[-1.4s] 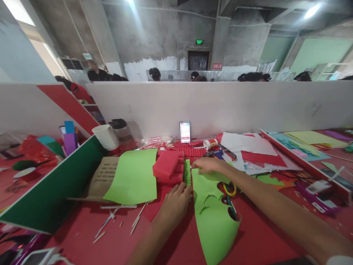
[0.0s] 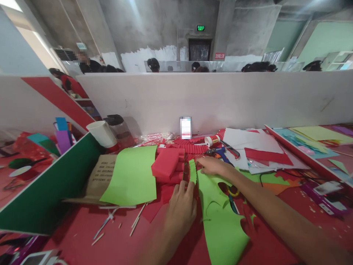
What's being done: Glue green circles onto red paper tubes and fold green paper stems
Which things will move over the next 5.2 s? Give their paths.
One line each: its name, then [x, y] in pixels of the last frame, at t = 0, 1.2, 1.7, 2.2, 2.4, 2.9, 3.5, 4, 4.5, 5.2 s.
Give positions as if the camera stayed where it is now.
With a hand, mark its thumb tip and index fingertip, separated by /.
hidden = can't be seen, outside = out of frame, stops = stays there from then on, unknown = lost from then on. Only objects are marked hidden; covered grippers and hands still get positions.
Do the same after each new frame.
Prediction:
green paper sheet with cut-out holes: [221, 215] [210, 202] [208, 193] [208, 194] [209, 197] [211, 206] [211, 211] stops
pleated green paper strip: [192, 177] [193, 184] [192, 178] [192, 173] [191, 171] [191, 171] hidden hidden hidden hidden
left hand: [190, 199]/[194, 188] [187, 211]/[196, 203] unknown
right hand: [202, 172]/[198, 168] [198, 165]/[190, 162] [194, 165]/[189, 163] [193, 166]/[191, 164] [193, 169]/[191, 166] [195, 168]/[192, 166] [201, 168]/[192, 169] [197, 168]/[194, 170] [200, 167]/[193, 171] [197, 157]/[194, 158]

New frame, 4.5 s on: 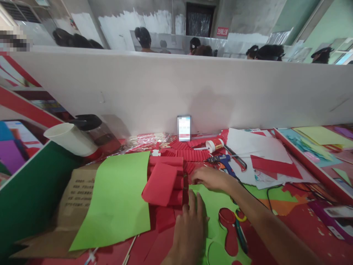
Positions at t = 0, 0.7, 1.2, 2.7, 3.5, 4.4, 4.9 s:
right hand: [203, 183]/[195, 187] [199, 170]/[195, 170] [205, 198]/[196, 195] [213, 188]/[203, 184] [215, 174]/[212, 177] [192, 176]/[183, 165] [195, 182]/[184, 170]

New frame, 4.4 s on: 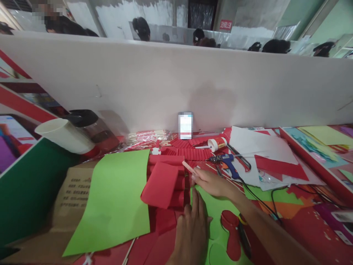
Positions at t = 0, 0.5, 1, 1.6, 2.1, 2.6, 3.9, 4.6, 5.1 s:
pink pen: [192, 171] [194, 177] [195, 185] [193, 179] [194, 188] [198, 187] [209, 168] stops
right hand: [194, 177]/[184, 164] [197, 183]/[186, 170] [199, 192]/[186, 182] [197, 184]/[185, 173] [200, 195]/[190, 187] [202, 193]/[191, 188] [207, 173]/[199, 173] [207, 168]/[202, 172] [210, 168]/[206, 165]

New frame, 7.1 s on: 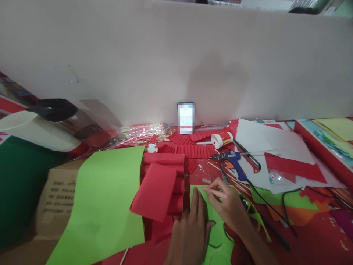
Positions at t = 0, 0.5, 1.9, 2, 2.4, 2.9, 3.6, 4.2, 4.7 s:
pleated green paper strip: hidden hidden [192, 196] [193, 199] outside stops
pink pen: [216, 192] [216, 193] [224, 184] [228, 188] [233, 206] [243, 204] [230, 216] [232, 191] [202, 182]
left hand: [207, 222]/[203, 196] [207, 222]/[203, 196] [204, 221]/[203, 201] [205, 218]/[207, 198] [212, 228]/[215, 217] [203, 221]/[206, 216] [204, 221]/[206, 216] [203, 221]/[204, 213] [204, 224]/[200, 218]
right hand: [209, 191]/[210, 194] [208, 192]/[210, 194] [211, 189]/[211, 186] [214, 194]/[215, 189] [217, 224]/[219, 215] [237, 202]/[224, 201] [223, 220]/[214, 220] [227, 198]/[220, 191] [209, 198]/[203, 186]

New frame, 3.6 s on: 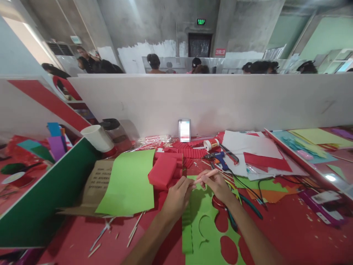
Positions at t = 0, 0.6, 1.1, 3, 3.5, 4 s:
green paper sheet with cut-out holes: [208, 221] [208, 221] [208, 221] [184, 142] [189, 155] [182, 178]
pink pen: [206, 176] [211, 167] [195, 171] hidden hidden hidden
left hand: [193, 186]/[195, 186] [194, 192]/[196, 191] [195, 195]/[193, 195] [204, 196]/[198, 171] unknown
right hand: [201, 177]/[198, 182] [207, 170]/[204, 169] [200, 182]/[195, 173] [208, 168]/[211, 153] [202, 176]/[203, 163] [202, 171]/[201, 157]

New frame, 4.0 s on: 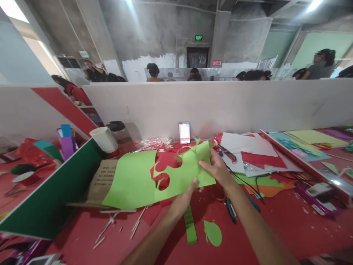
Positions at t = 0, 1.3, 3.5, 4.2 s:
green paper sheet with cut-out holes: [182, 172] [168, 166] [151, 168] [151, 169]
scissors with red and yellow handles: [224, 190] [224, 190] [198, 182] [196, 182]
left hand: [195, 178]/[200, 187] [186, 172]/[192, 188] [176, 164]/[180, 166] [177, 164]/[178, 163]
right hand: [200, 163]/[200, 151] [210, 167]/[209, 162] [195, 186]/[189, 181] [191, 187]/[188, 180]

